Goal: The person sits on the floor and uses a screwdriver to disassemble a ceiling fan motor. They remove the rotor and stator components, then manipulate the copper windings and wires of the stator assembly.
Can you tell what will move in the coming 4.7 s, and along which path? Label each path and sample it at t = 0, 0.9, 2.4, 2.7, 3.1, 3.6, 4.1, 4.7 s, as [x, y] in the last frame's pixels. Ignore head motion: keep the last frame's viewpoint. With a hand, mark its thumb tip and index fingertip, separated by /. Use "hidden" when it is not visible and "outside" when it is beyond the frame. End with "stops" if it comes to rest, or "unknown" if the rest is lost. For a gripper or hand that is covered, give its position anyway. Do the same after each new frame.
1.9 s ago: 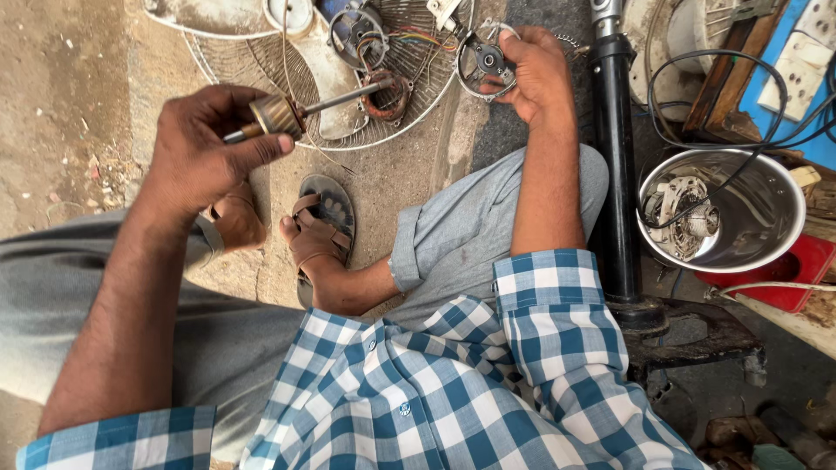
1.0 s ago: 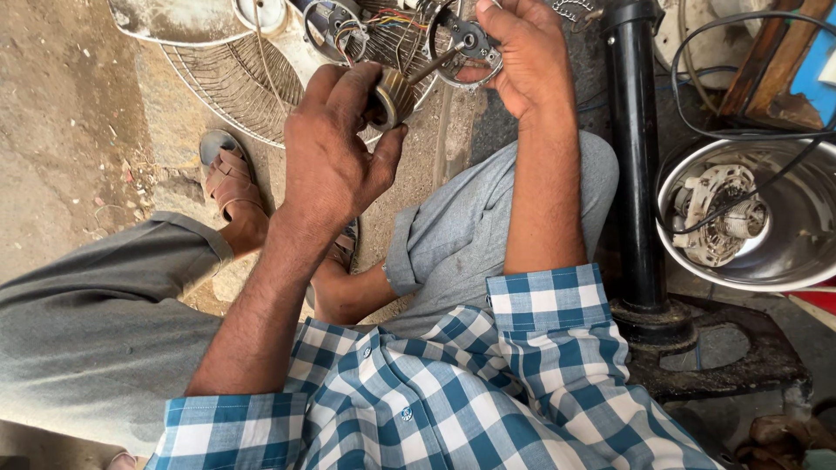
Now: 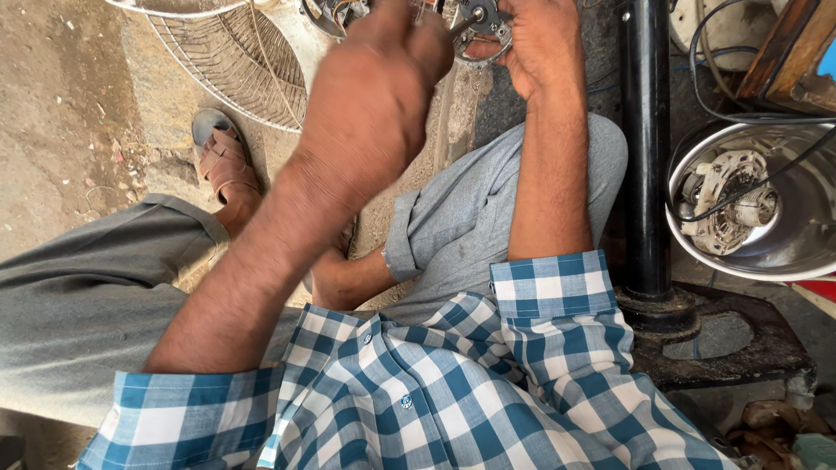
motor rotor with steel shaft: [441, 42] [433, 37] hidden hidden hidden hidden hidden [468, 16]
round metal motor end cover: [478, 21] [474, 32] [491, 40] [491, 39] [490, 37] stops
left hand: [419, 73]/[425, 31] [434, 61]/[436, 36] [497, 44]/[477, 31] [489, 50]/[469, 30] [476, 54]/[459, 35] [482, 60]/[492, 48] [488, 49]/[486, 34] [495, 20]/[483, 15]

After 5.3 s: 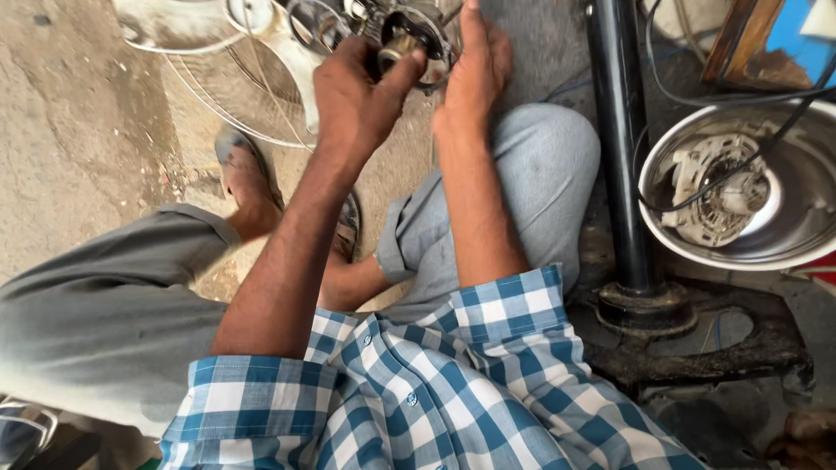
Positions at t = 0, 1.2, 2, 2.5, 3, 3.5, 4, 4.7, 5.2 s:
motor rotor with steel shaft: [402, 52] [406, 76] [409, 72] [414, 59] [418, 54] [425, 61] [392, 86] [359, 132] [346, 200]
round metal motor end cover: [421, 46] [407, 47] [409, 46] [416, 40] [418, 37] [423, 43] [417, 48] [417, 42] [438, 47]
left hand: [416, 53]/[387, 66] [414, 86]/[382, 70] [417, 88]/[379, 66] [386, 99]/[368, 106] [390, 79]/[373, 110] [429, 85]/[396, 46] [397, 87]/[389, 110] [366, 151]/[338, 145] [332, 203]/[336, 205]
right hand: [474, 2]/[449, 10] [422, 12]/[416, 11] [430, 9]/[414, 15] outside/[422, 3] outside/[422, 1] outside/[430, 3] outside/[423, 4] outside/[423, 2] [451, 2]/outside

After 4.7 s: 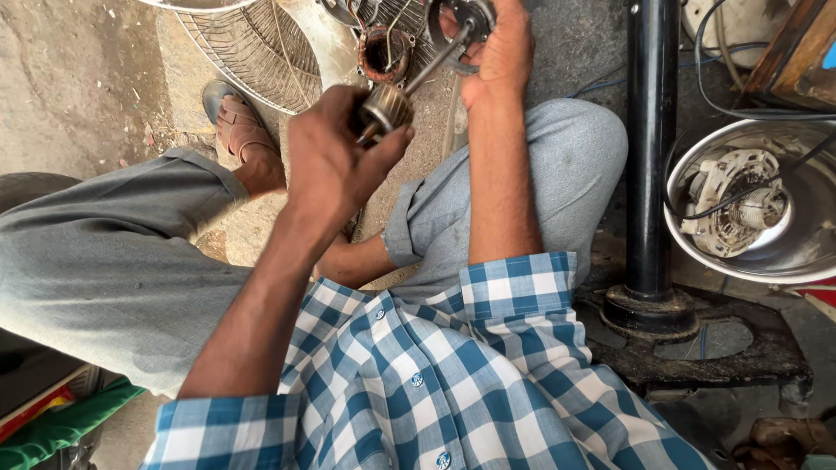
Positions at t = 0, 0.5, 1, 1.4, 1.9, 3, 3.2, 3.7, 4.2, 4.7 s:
motor rotor with steel shaft: [387, 107] [350, 177] [375, 175] [387, 177] hidden [396, 188] stops
round metal motor end cover: [461, 27] [476, 38] [496, 27] [486, 54] stops
small oil can: hidden hidden hidden hidden hidden [429, 77] [466, 71] [475, 65] stops
left hand: [402, 123]/[372, 114] [346, 175]/[348, 178] [389, 187]/[371, 167] [394, 196]/[374, 168] [400, 189]/[382, 159] [425, 111]/[423, 56] [451, 99]/[467, 54] [452, 80]/[481, 43] [450, 78]/[474, 51] [450, 82]/[471, 59]
right hand: outside outside [501, 14]/outside outside outside [424, 106]/[401, 120] [348, 146]/[362, 141] [338, 151]/[354, 143] [340, 150]/[360, 140] [339, 149]/[359, 138]

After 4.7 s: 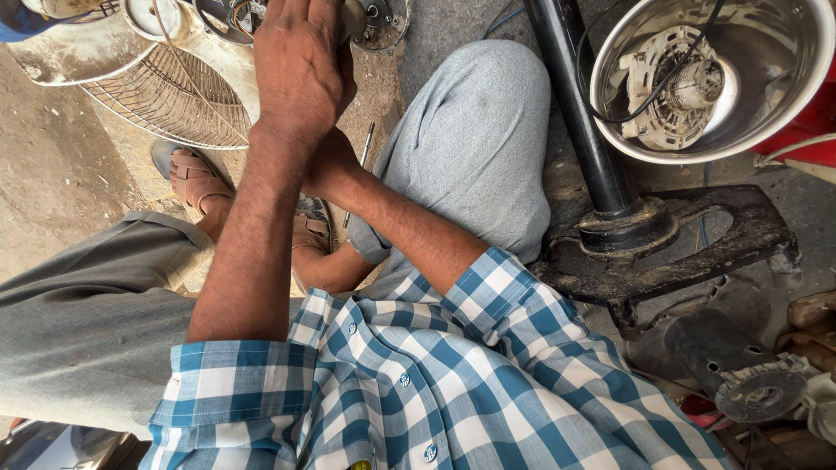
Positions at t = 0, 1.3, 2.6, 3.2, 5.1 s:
small oil can: [347, 18] [349, 22] [289, 211] [313, 215] [286, 151]
left hand: [331, 46]/[336, 11] [330, 44]/[337, 17] [292, 224]/[278, 203] [312, 224]/[308, 209] [278, 169]/[272, 151]
right hand: [274, 162]/[292, 144] [277, 168]/[292, 140] [342, 80]/[334, 64] [308, 104]/[299, 86] unknown

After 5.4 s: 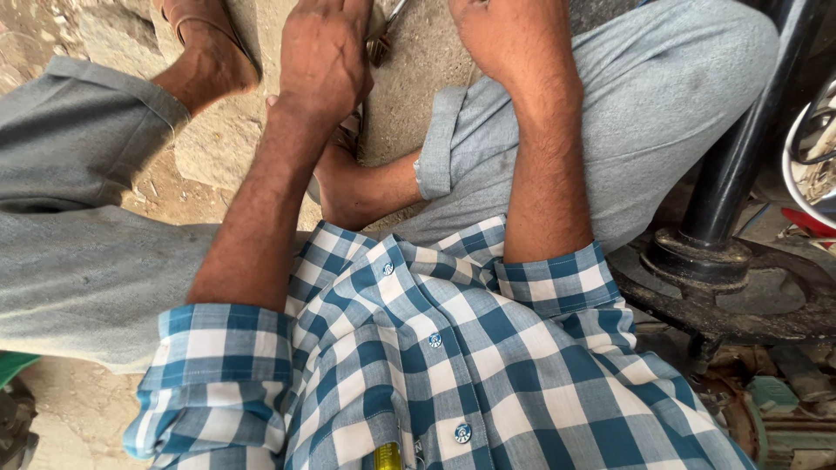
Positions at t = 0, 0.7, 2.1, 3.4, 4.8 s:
motor rotor with steel shaft: [379, 50] [379, 50] [379, 50] [379, 50] [395, 38]
left hand: [352, 38]/[361, 13] [376, 67]/[386, 22] unknown
right hand: outside/[471, 2] [462, 3]/outside outside [419, 65]/[440, 41] [373, 40]/[434, 23]

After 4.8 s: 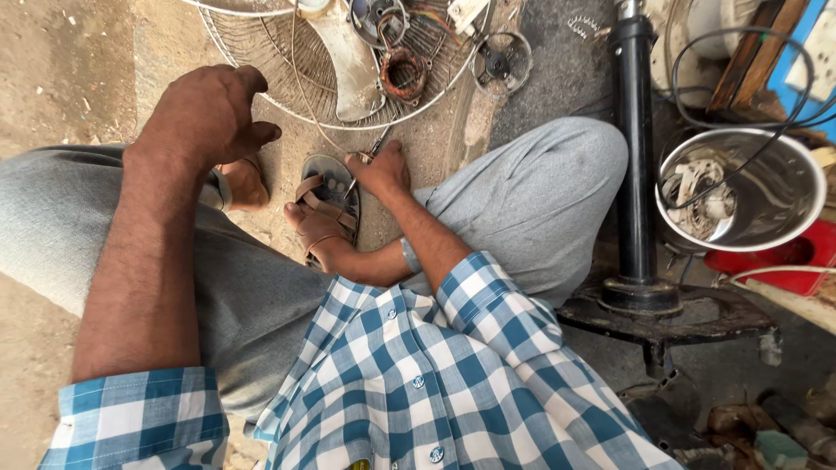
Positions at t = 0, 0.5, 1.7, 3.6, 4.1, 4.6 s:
left hand: [271, 135]/[252, 88] [275, 134]/[255, 86] [387, 16]/outside outside unknown
right hand: [348, 161]/[391, 149] [391, 100]/[409, 62] [430, 15]/[422, 20] [442, 21]/[436, 20] [436, 13]/[426, 10] [424, 12]/[418, 15]

